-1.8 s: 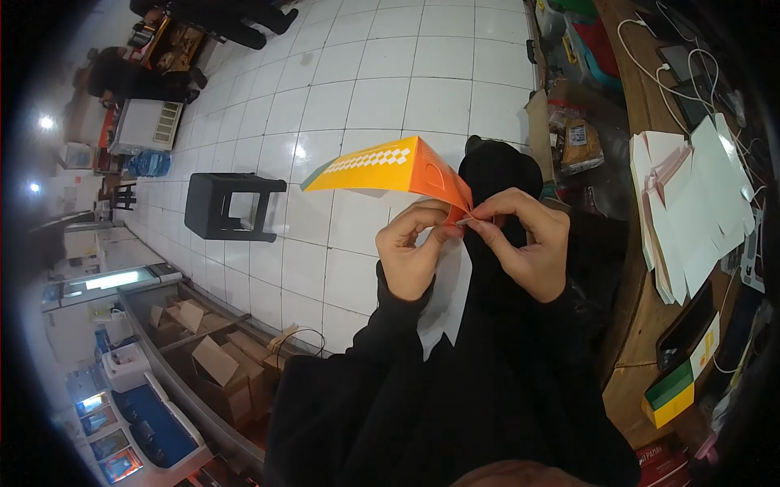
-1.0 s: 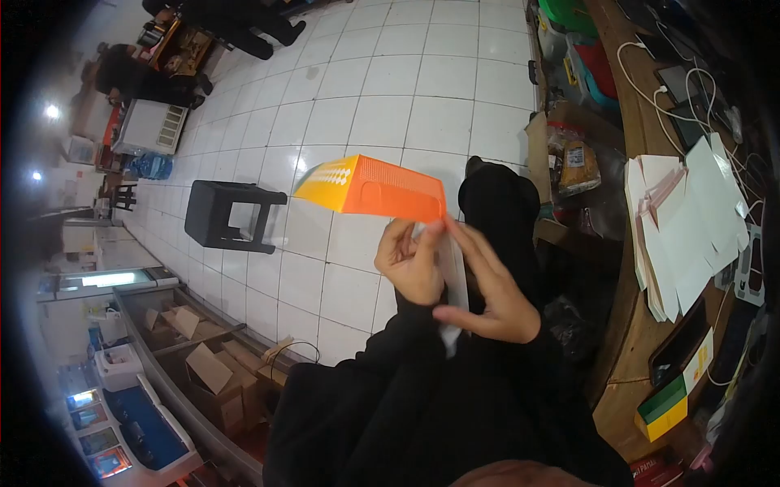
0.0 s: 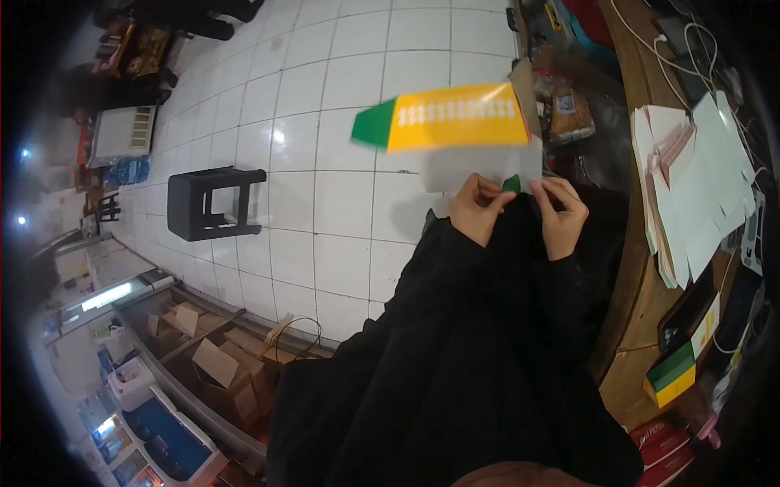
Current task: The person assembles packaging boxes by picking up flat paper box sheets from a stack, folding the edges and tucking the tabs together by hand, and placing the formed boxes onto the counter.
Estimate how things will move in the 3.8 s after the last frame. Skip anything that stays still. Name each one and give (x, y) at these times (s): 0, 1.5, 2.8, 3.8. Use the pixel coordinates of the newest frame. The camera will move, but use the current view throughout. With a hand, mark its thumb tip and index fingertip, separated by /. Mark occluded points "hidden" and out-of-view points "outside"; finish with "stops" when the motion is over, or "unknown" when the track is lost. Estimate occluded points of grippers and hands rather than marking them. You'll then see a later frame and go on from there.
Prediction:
printed paper food box: (469, 144) (428, 174) (472, 250) (465, 290)
left hand: (509, 194)/(499, 191) (446, 209)/(439, 193) (448, 173)/(440, 169) (466, 207)/(458, 197)
right hand: (535, 185)/(539, 178) (463, 197)/(486, 139) (487, 194)/(485, 188) (478, 214)/(479, 206)

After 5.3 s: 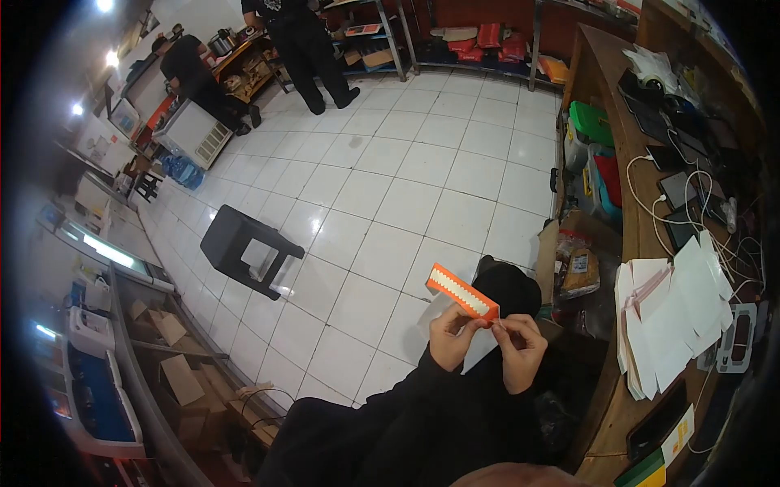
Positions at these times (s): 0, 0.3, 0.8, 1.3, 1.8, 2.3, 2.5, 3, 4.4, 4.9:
printed paper food box: (463, 310) (466, 310) (457, 292) (452, 306) (447, 303) (450, 328) (453, 320) (461, 322) (488, 319) (505, 309)
left hand: (485, 319)/(483, 315) (483, 324)/(478, 319) (484, 325)/(480, 320) (478, 324)/(474, 323) (485, 331)/(481, 328) (485, 334)/(485, 320) (489, 330)/(486, 318) (497, 339)/(499, 324) (499, 343)/(508, 330) (511, 340)/(512, 324)
right hand: (495, 327)/(497, 323) (494, 328)/(498, 323) (486, 324)/(493, 322) (485, 324)/(491, 318) (485, 332)/(494, 332) (493, 334)/(498, 327) (497, 331)/(502, 325) (504, 337)/(511, 329) (503, 356)/(514, 345) (505, 348)/(512, 332)

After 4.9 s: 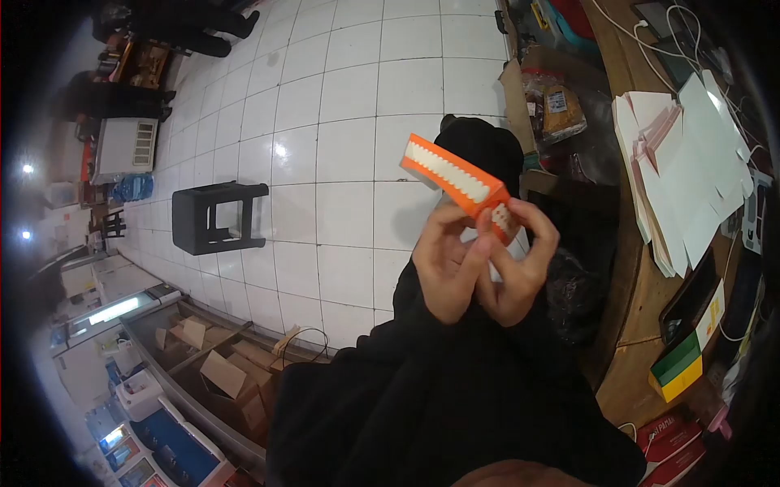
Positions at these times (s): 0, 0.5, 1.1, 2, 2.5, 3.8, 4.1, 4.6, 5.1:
printed paper food box: (463, 189) (378, 177) (373, 183) (386, 179) (418, 198) (409, 224) (384, 204) (494, 166) (469, 206)
left hand: (484, 233)/(479, 210) (314, 196)/(318, 189) (301, 189)/(302, 176) (422, 195)/(409, 174) (475, 212)/(459, 197) (438, 222)/(426, 189) (467, 218)/(442, 174) (487, 229)/(489, 210) (477, 197)/(469, 185)
right hand: (482, 241)/(483, 219) (444, 474)/(409, 472) (489, 452)/(480, 460) (467, 215)/(451, 189) (509, 195)/(508, 173) (484, 219)/(478, 208) (475, 219)/(460, 183) (518, 184)/(518, 174) (525, 185)/(524, 178)

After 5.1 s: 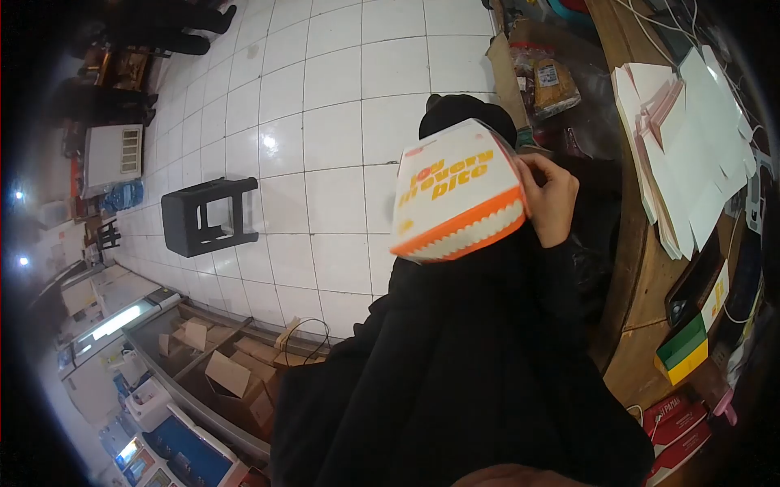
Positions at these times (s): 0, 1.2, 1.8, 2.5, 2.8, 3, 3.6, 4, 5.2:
printed paper food box: (461, 189) (400, 163) (489, 253) (494, 196) (522, 229) (578, 257) (705, 337) (703, 323) (706, 327)
left hand: (469, 178)/(460, 166) (454, 193)/(449, 183) (430, 195)/(444, 134) (422, 175)/(423, 158) (404, 190)/(412, 159) (523, 214)/(565, 181) (550, 183)/(553, 152) (535, 173)/(541, 162) (462, 170)/(479, 160)
right hand: (521, 164)/(518, 156) (481, 217)/(471, 199) (512, 179)/(506, 156) (557, 217)/(546, 207) (544, 309)/(500, 233) (594, 302)/(544, 232) (688, 358)/(722, 368) (675, 333)/(707, 339) (679, 250)/(710, 224)

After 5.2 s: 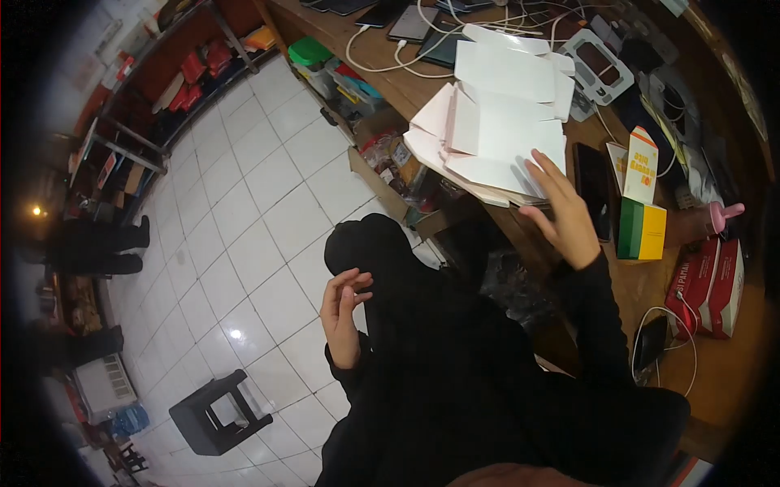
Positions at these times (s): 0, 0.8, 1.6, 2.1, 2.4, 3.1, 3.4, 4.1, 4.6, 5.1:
printed paper food box sheet: (514, 112) (507, 106) (342, 293) (312, 269) (295, 316) (309, 315) (307, 315) (323, 307) (311, 291) (315, 319)
left hand: (346, 286)/(356, 272) (342, 319)/(336, 298) (327, 328)/(326, 328) (314, 314)/(308, 310) (313, 328)/(309, 331) (328, 319)/(311, 308) (330, 321)/(309, 311) (372, 317)/(330, 280) (335, 311)/(335, 313) (333, 312)/(328, 307)
right hand: (527, 204)/(530, 165) (517, 164)/(500, 145) (371, 311)/(380, 303) (319, 294)/(309, 271) (322, 325)/(303, 308) (337, 307)/(330, 301) (335, 314)/(327, 306) (340, 276)/(323, 260) (346, 277)/(337, 267) (345, 300)/(336, 293)

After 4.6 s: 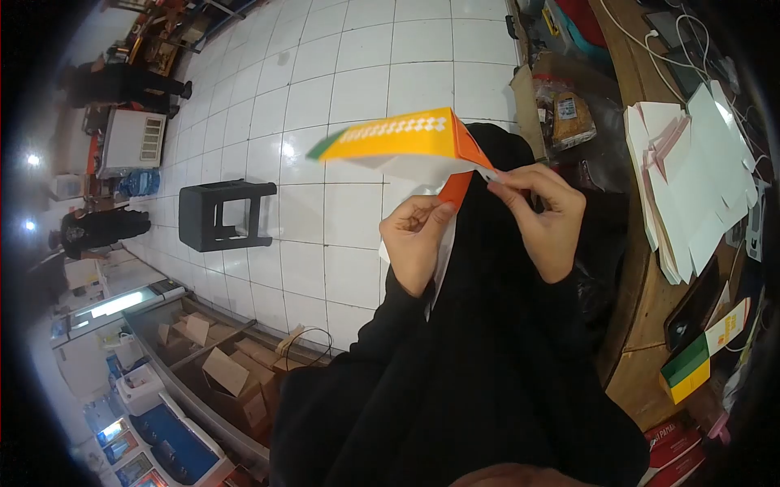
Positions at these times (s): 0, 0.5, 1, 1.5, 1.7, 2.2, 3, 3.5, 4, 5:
printed paper food box sheet: (433, 164) (419, 197) (392, 172) (489, 140) (482, 133) (441, 152) (424, 165) (439, 134) (435, 183) (459, 197)
left hand: (450, 206)/(446, 207) (451, 207)/(450, 198) (428, 196)/(422, 183) (512, 233)/(517, 211) (495, 196)/(488, 187) (496, 194)/(490, 190) (491, 204)/(492, 189) (450, 207)/(453, 198) (441, 186)/(431, 182) (463, 197)/(458, 193)
right hand: (500, 185)/(500, 167) (483, 207)/(482, 194) (448, 238)/(437, 203) (527, 188)/(521, 173) (527, 189)/(530, 185) (509, 201)/(513, 195) (496, 211)/(496, 192) (501, 176)/(515, 145) (486, 208)/(497, 175) (508, 201)/(510, 198)

